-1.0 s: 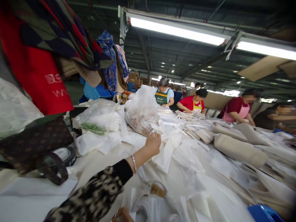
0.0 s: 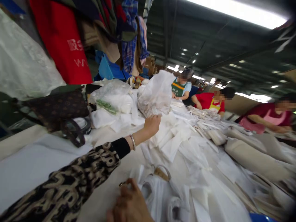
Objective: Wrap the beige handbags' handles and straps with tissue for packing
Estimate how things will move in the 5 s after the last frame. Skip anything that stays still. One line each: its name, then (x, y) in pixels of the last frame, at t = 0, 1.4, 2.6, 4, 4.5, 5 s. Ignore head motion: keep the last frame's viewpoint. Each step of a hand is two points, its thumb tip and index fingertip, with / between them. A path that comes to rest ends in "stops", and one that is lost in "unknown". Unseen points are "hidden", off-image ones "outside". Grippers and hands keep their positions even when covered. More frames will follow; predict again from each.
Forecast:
beige handbag with coiled straps: (157, 208) outside outside outside outside outside
small white tissue piece: (159, 116) hidden outside hidden hidden hidden
left hand: (156, 124)/(159, 118) (109, 212)/(120, 191) outside outside/(120, 194) outside/(122, 196) outside/(117, 192)
right hand: (107, 210)/(114, 214) (113, 207)/(117, 212) outside outside/(209, 214) outside outside

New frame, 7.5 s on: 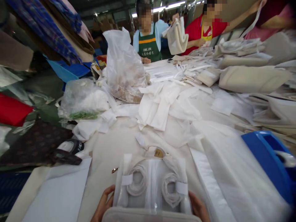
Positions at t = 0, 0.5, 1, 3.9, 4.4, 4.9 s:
beige handbag with coiled straps: hidden hidden (180, 96) (175, 85) stops
beige handbag with gold clasp: (289, 121) (289, 121) (289, 121) (289, 121) (289, 121) (294, 117)

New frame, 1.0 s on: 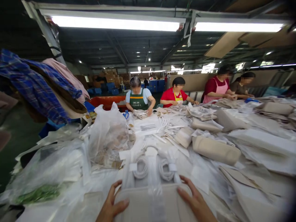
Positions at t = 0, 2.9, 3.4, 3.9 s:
beige handbag with coiled straps: (152, 200) (158, 145) stops
beige handbag with gold clasp: (250, 194) (250, 194) (250, 194) (264, 210)

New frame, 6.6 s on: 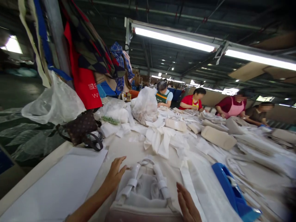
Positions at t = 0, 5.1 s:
right hand: (180, 192)/(175, 183) outside/(292, 149)

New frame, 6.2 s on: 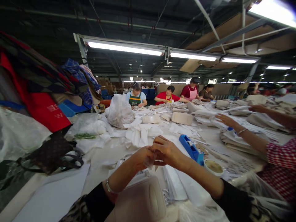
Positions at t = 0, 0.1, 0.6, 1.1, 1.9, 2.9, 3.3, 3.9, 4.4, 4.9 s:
brown hang tag with string: (159, 163) (159, 164) (157, 151) (156, 158) (153, 150) (143, 154) (143, 155) (143, 154) hidden hidden
left hand: (156, 162)/(162, 154) (156, 160)/(161, 155) (152, 161)/(152, 178) (163, 144)/(161, 140) (140, 133)/(140, 131) (134, 158)/(133, 156) (134, 157)/(132, 156) (137, 157)/(132, 155) stops
right hand: (153, 153)/(153, 154) (152, 153)/(153, 155) (158, 131)/(160, 133) (156, 136)/(158, 135) (148, 140)/(148, 142) (137, 155)/(137, 155) (137, 155)/(138, 156) (137, 156)/(137, 157) (136, 158)/(136, 158) (134, 157)/(136, 157)

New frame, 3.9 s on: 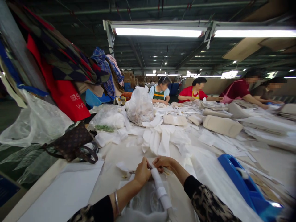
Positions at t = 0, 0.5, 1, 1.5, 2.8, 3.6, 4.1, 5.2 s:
brown hang tag with string: (164, 170) hidden hidden hidden (150, 163) (166, 157) hidden hidden
left hand: (155, 171)/(149, 167) (155, 171)/(149, 164) (154, 172)/(149, 164) (152, 170)/(149, 162) (145, 155)/(146, 148) (156, 167)/(159, 168) (120, 171)/(124, 165) (120, 202)/(119, 176)
right hand: (155, 170)/(156, 171) (154, 171)/(154, 171) (152, 170)/(153, 170) (152, 171)/(153, 167) (148, 163)/(151, 162) (167, 159)/(167, 160) (176, 184)/(177, 184) (125, 203)/(129, 185)

